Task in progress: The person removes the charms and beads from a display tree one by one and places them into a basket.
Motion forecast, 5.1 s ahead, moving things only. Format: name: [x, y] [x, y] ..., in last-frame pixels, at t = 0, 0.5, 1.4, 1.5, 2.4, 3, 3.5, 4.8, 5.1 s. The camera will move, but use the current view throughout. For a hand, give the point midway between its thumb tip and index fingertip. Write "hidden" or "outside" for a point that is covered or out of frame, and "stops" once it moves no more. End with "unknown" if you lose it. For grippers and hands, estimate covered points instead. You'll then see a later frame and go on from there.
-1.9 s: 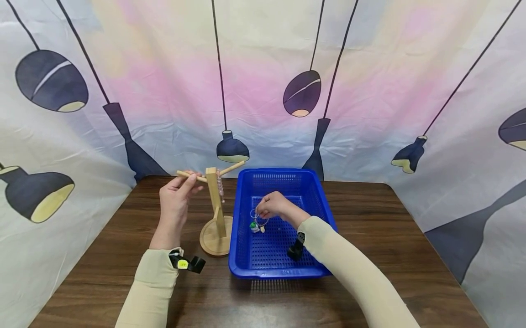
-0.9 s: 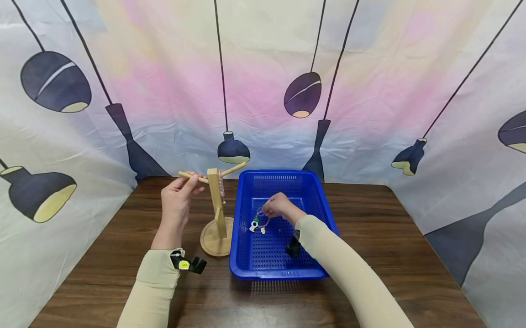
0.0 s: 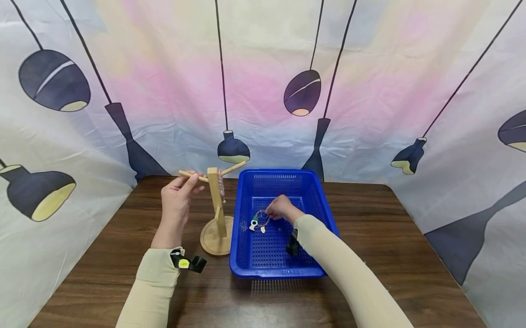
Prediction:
right hand: [259, 213] [261, 215] [261, 216] [261, 216] [261, 215] [261, 212] [259, 204] [242, 175] [238, 165]

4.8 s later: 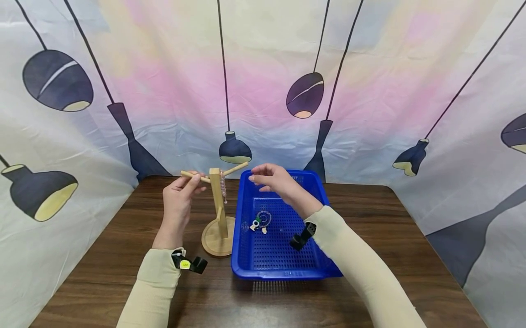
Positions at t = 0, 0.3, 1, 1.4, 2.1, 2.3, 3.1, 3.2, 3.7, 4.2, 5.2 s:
left hand: [193, 174] [193, 174] [192, 172] [193, 169] [202, 166] [204, 165] [210, 165] [205, 163] [175, 177] [185, 196] [196, 200]
right hand: [243, 175] [240, 165] [238, 165] [237, 173] [220, 189] [217, 191] [208, 195] stops

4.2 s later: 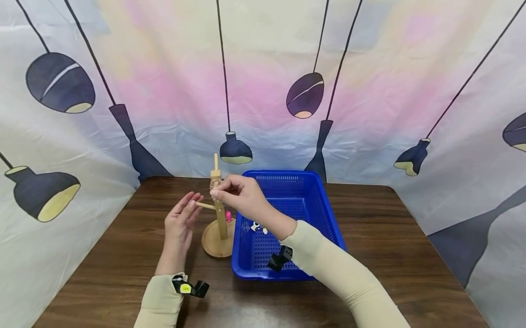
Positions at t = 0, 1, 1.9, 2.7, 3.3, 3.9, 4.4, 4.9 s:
left hand: [186, 196] [196, 201] stops
right hand: [207, 195] [206, 195] [211, 184] [214, 183] [213, 184] stops

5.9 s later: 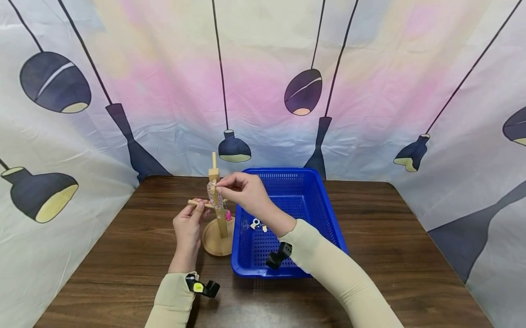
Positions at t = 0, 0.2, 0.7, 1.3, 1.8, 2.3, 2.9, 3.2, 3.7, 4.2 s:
pale pink bead bracelet: [215, 195] [215, 196] [215, 198] [215, 200] [215, 202] [226, 205] [247, 203] [250, 204] [257, 214] [261, 225]
right hand: [210, 189] [210, 190] [210, 191] [210, 193] [209, 193] [220, 195] [240, 195] [244, 195] [250, 206] [253, 218]

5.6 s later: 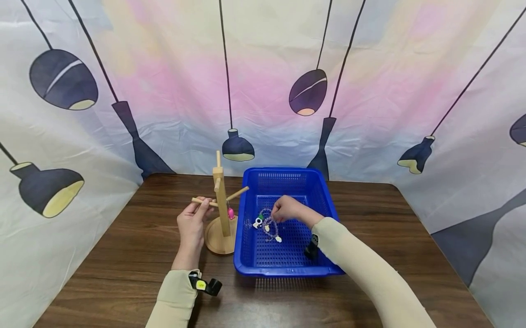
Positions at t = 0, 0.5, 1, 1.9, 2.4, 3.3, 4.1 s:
right hand: [267, 220] [269, 218] [270, 220] [271, 222] [270, 223] [259, 199] [242, 190]

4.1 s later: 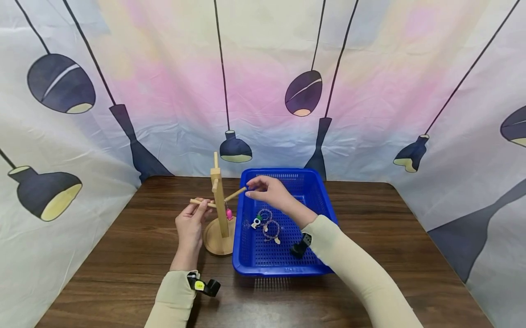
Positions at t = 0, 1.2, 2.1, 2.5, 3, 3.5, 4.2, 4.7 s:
left hand: [198, 200] [199, 196] [211, 189] [214, 190] [216, 189] [216, 188] [194, 177] [192, 168]
right hand: [240, 191] [237, 195] [221, 214] [215, 216] stops

